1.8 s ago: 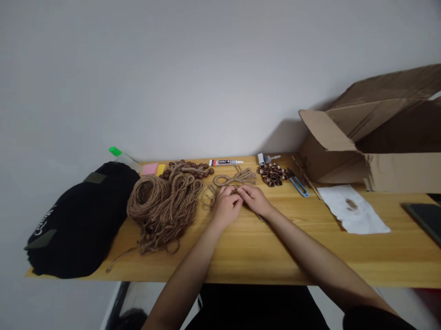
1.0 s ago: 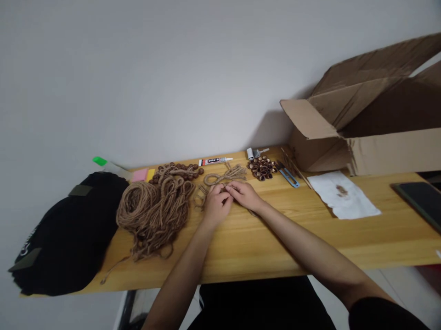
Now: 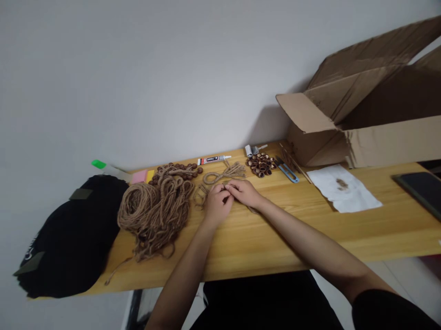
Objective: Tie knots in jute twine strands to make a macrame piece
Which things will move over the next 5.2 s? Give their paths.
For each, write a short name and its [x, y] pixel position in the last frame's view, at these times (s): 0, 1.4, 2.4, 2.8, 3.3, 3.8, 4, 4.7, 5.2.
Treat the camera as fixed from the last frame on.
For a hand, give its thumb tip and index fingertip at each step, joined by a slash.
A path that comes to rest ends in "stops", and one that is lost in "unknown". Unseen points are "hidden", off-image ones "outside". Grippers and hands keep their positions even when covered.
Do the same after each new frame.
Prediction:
right hand: [225, 187]/[226, 194] [225, 187]/[226, 194] [224, 187]/[227, 195] [225, 187]/[227, 194] [225, 186]/[228, 194] [225, 188]/[229, 197] [225, 187]/[230, 196] [236, 171]/[230, 184] [228, 178]/[231, 186]

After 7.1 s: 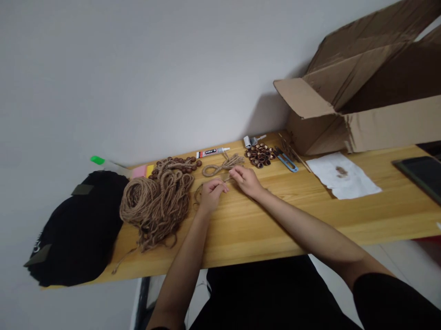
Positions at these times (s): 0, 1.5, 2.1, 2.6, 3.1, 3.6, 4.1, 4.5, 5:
left hand: [224, 185]/[226, 193] [233, 188]/[231, 197] stops
right hand: [227, 170]/[230, 179] [228, 168]/[230, 181] [226, 172]/[232, 185] [226, 171]/[240, 186] [227, 172]/[239, 187] [227, 171]/[242, 183] [226, 174]/[236, 188] [223, 176]/[232, 187] [224, 175]/[232, 186]

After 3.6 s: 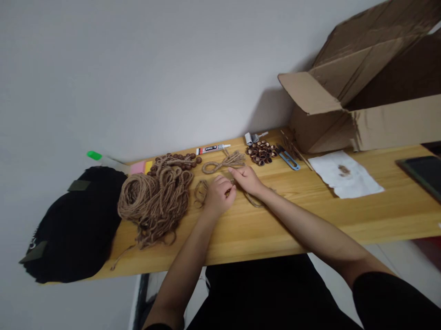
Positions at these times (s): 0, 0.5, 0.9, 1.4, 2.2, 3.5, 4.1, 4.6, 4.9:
left hand: [234, 186]/[231, 195] [234, 186]/[232, 195] [234, 185]/[233, 194] [234, 186]/[232, 195] [236, 185]/[234, 194] [230, 174]/[229, 185] [225, 173]/[225, 183] [226, 172]/[222, 187] [228, 175]/[223, 185]
right hand: [227, 168]/[243, 180] [226, 171]/[236, 185] [224, 174]/[232, 185] [224, 172]/[232, 183] [224, 173]/[235, 186] [225, 173]/[230, 187] [223, 174]/[226, 189] [220, 183]/[233, 187] [221, 183]/[235, 186]

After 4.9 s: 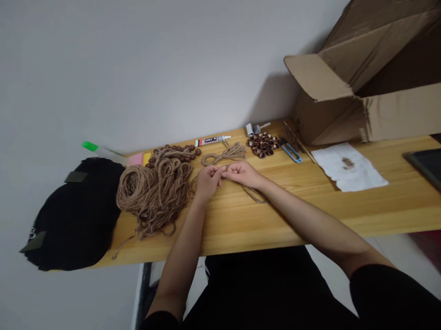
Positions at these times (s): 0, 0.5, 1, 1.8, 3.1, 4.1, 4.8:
left hand: [228, 167]/[222, 178] [220, 170]/[223, 170] [223, 176]/[225, 168] [201, 168]/[197, 160] [189, 157]/[189, 164] [193, 161]/[189, 162] [186, 159]/[187, 172]
right hand: [221, 175]/[235, 179] [223, 167]/[234, 174] [223, 167]/[235, 173] [223, 166]/[235, 173] [226, 162]/[235, 171] [231, 155]/[239, 165] [231, 156]/[239, 166]

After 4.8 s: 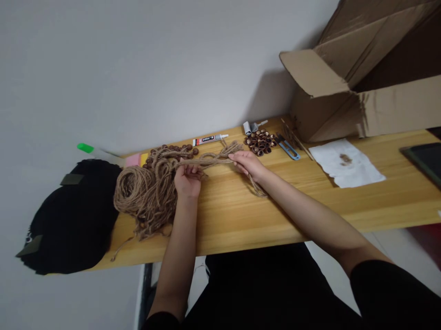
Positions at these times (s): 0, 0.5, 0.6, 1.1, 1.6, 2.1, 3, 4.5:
left hand: [183, 159]/[184, 171] [187, 165]/[182, 170] [185, 165]/[181, 170] [175, 168]/[179, 164] [177, 169]/[179, 162] [190, 164]/[200, 167] [229, 178]/[232, 168] [229, 169]/[226, 170]

